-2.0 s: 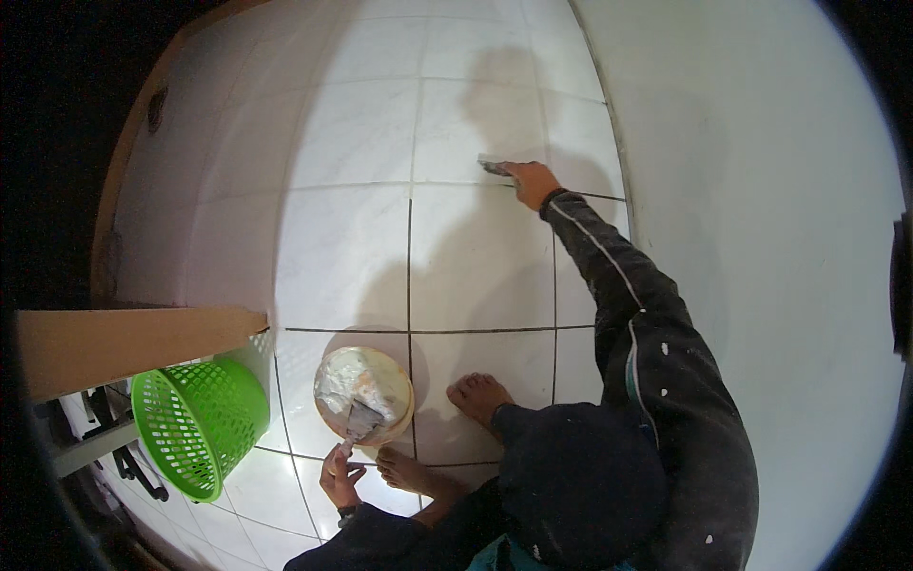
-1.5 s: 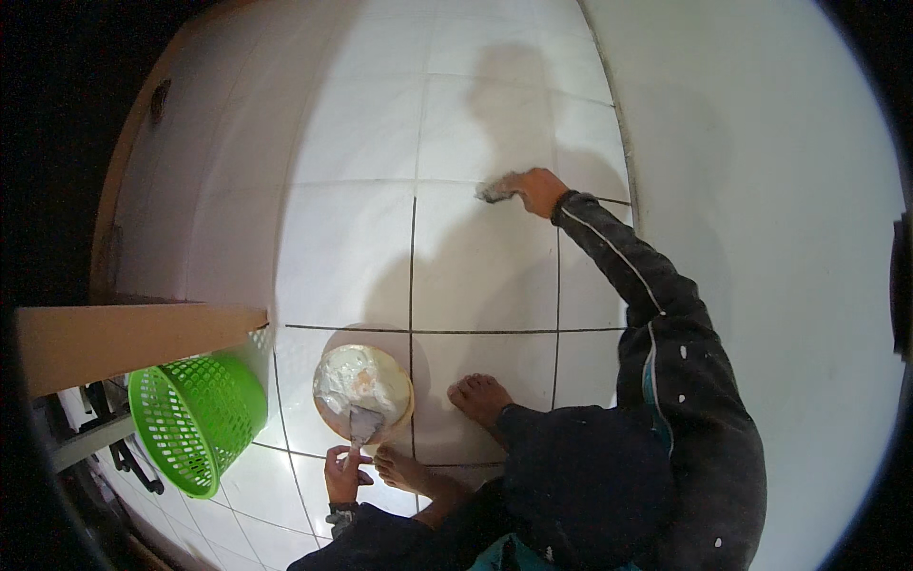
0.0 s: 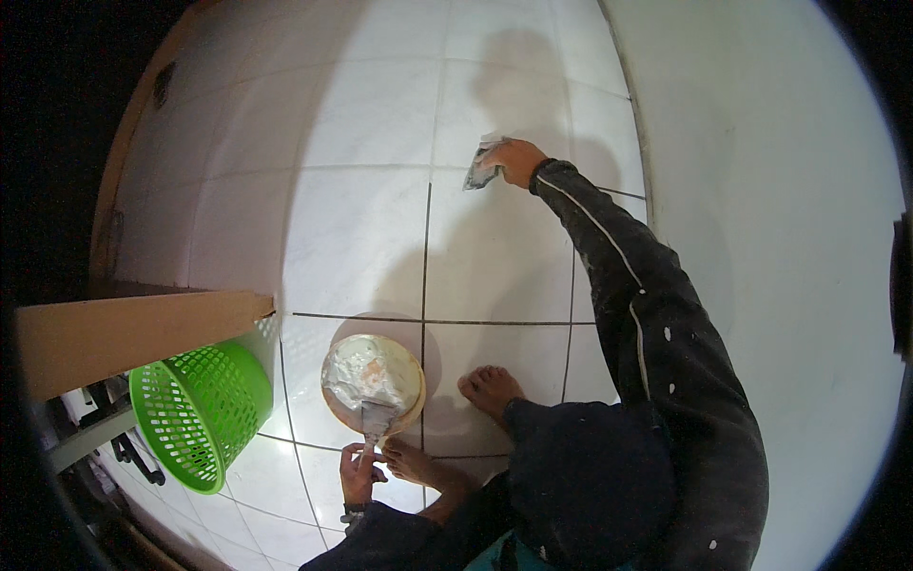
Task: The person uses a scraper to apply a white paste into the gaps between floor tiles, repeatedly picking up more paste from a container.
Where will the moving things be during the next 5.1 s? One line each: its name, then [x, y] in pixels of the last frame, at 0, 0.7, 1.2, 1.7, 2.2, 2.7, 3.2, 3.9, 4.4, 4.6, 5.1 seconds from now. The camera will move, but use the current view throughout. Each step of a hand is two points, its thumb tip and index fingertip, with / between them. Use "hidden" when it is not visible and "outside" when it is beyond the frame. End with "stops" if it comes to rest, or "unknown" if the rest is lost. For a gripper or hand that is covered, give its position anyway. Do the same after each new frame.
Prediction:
flat handleless scraper: [484, 163] [552, 192] [389, 298] [393, 327] [407, 325] [368, 357] [367, 370] [449, 296] [541, 182] [559, 202] [599, 203]
putty knife with wooden handle: [372, 428] [369, 426] [359, 408] [366, 374] [364, 363] [360, 402] [360, 406] [347, 402] stops
left hand: [367, 449]/[365, 448] [369, 443]/[366, 437] [357, 425]/[358, 422] [369, 383]/[370, 382] [372, 386]/[371, 379] [372, 424]/[355, 421] [365, 429]/[351, 428] [324, 425]/[327, 417] [323, 461]/[319, 461] [371, 470]/[367, 466] [429, 483]/[422, 467]
right hand: [506, 168]/[486, 166] [572, 196]/[554, 191] [403, 307]/[395, 298] [407, 330]/[399, 320] [422, 325]/[410, 315] [381, 361]/[360, 340] [380, 370]/[357, 345] [461, 299]/[446, 285] [565, 196]/[548, 178] [580, 209]/[558, 199] [608, 219]/[592, 201]

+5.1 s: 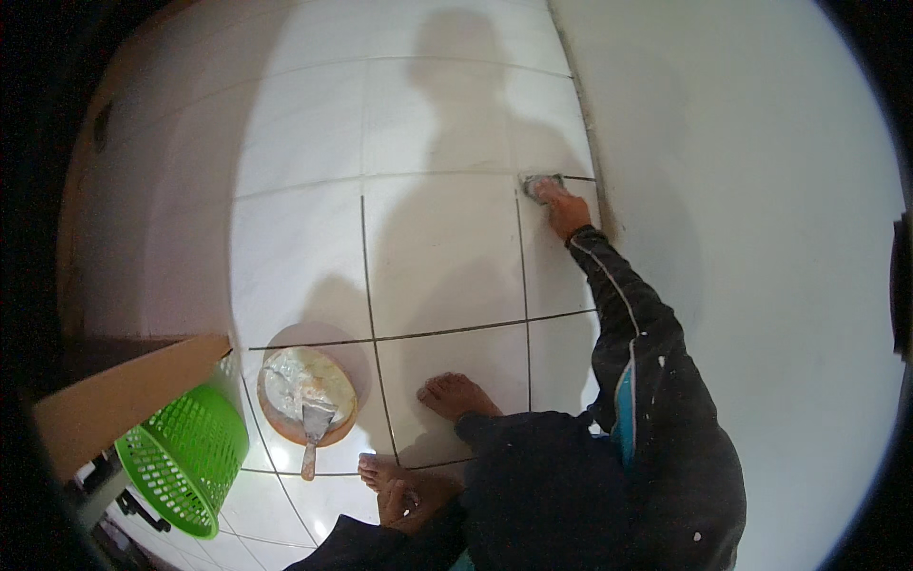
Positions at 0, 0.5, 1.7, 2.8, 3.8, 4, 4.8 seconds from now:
flat handleless scraper: [541, 187] [563, 178] [590, 166] [500, 188] [509, 201] [540, 222] [521, 270]
left hand: [413, 493]/[403, 479] [401, 475]/[407, 476] [394, 468]/[404, 473] stops
right hand: [552, 202]/[533, 186] [578, 195]/[565, 176] [593, 176]/[594, 157] [521, 205]/[509, 189] [538, 212]/[506, 211] [562, 231]/[534, 233] [546, 275]/[518, 265]

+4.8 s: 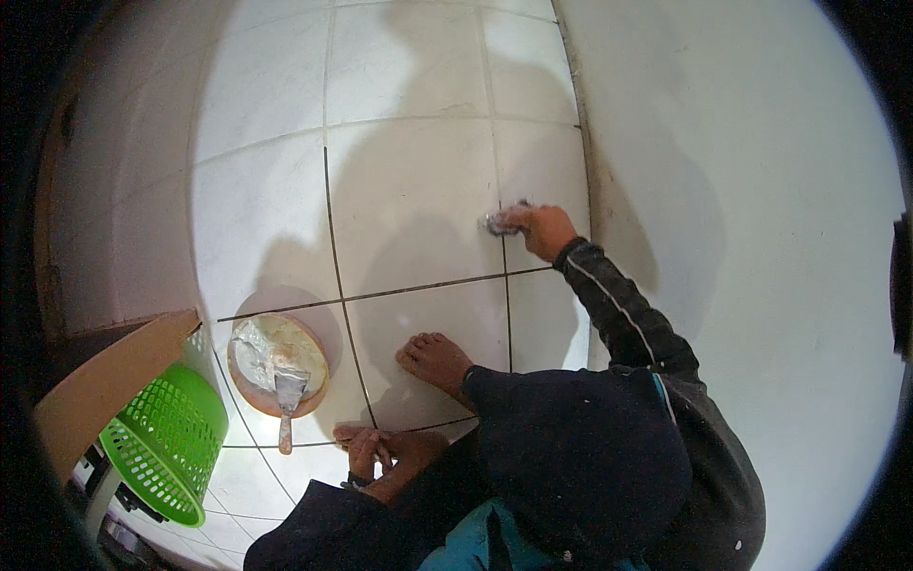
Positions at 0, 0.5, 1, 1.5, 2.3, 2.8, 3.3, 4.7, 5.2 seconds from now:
flat handleless scraper: [504, 221] [498, 190] [512, 158] [524, 157] [499, 225] [503, 237] [529, 250] [544, 272] [503, 195]
right hand: [531, 228]/[501, 216] [515, 203]/[496, 195] [530, 172]/[512, 167] [545, 163]/[517, 159] [531, 233]/[513, 225] [529, 249]/[512, 234] [552, 259]/[526, 242] [562, 284]/[536, 277] [527, 206]/[494, 194]

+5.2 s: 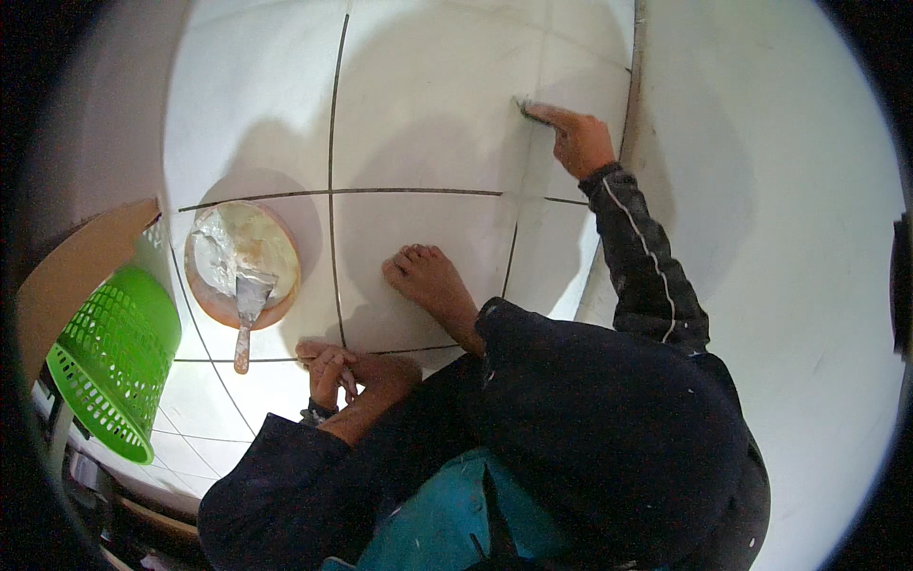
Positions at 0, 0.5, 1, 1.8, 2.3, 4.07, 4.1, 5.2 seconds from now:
flat handleless scraper: [532, 111] [523, 243] [550, 189] [554, 24] [541, 19] [337, 3] [334, 4] [358, 82]
round tub of white paste: [242, 266] [242, 266] [242, 266] [242, 266] [242, 266] [242, 269] [242, 271] [242, 368]
left hand: [336, 359]/[348, 363] [338, 357]/[350, 363] [336, 358]/[349, 363] [336, 352]/[349, 355] [337, 352]/[351, 356] [279, 324]/[283, 318] [275, 323]/[277, 317] [287, 394]/[278, 390]
right hand: [555, 129]/[523, 107] [545, 261]/[516, 250] [559, 197]/[559, 171] [554, 17]/[560, 9] [539, 10]/[550, 9] [368, 14]/outside [363, 19]/[340, 5] [394, 69]/[356, 78]

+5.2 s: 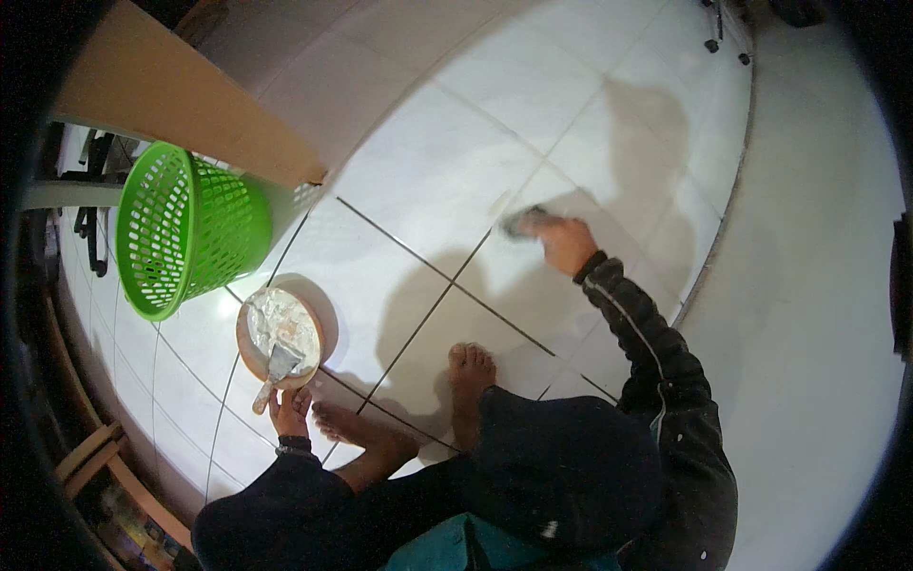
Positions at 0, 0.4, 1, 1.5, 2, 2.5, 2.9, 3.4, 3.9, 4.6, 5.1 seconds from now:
flat handleless scraper: [524, 223] [501, 207] [502, 227] [519, 185] [451, 304] [546, 292] [472, 288] [477, 273] [487, 234] [396, 323] [374, 252]
putty knife with wooden handle: [278, 370] [278, 370] [278, 370] [278, 370] [278, 370] [297, 335] [288, 328] [288, 328] [293, 331] [290, 325] [302, 308]
round tub of white paste: [280, 337] [281, 332] [281, 332] [290, 324] [322, 299] [326, 309] [306, 319] stops
left hand: [284, 388]/[276, 379] [289, 397]/[290, 390] [240, 387]/[243, 379] [266, 357]/[265, 347] [295, 335]/[284, 306] [279, 309]/[280, 287] [255, 331]/[248, 311] [257, 355]/[243, 341] [267, 348]/[261, 330] [272, 363]/[281, 353] [287, 325]/[291, 322]
right hand: [550, 231]/[525, 219] [515, 229]/[495, 209] [519, 243]/[502, 224] [536, 211]/[524, 187] [468, 327]/[458, 301] [539, 304]/[550, 284] [486, 303]/[486, 279] [492, 293]/[471, 271] [494, 261]/[489, 245] [406, 331]/[405, 311] [385, 266]/[382, 252]

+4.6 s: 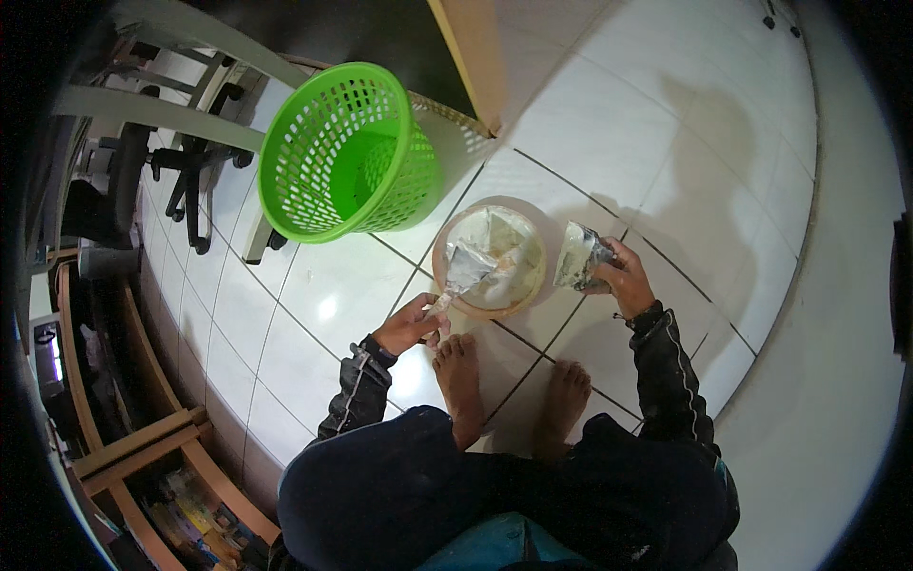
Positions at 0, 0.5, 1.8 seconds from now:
flat handleless scraper: [583, 260] [548, 203] [518, 280]
putty knife with wooden handle: [461, 276] [469, 262] [476, 292]
left hand: [443, 313]/[447, 306] [458, 275]/[455, 277] [456, 319]/[447, 304]
right hand: [597, 265]/[590, 249] [559, 215]/[555, 202] [529, 277]/[513, 261]

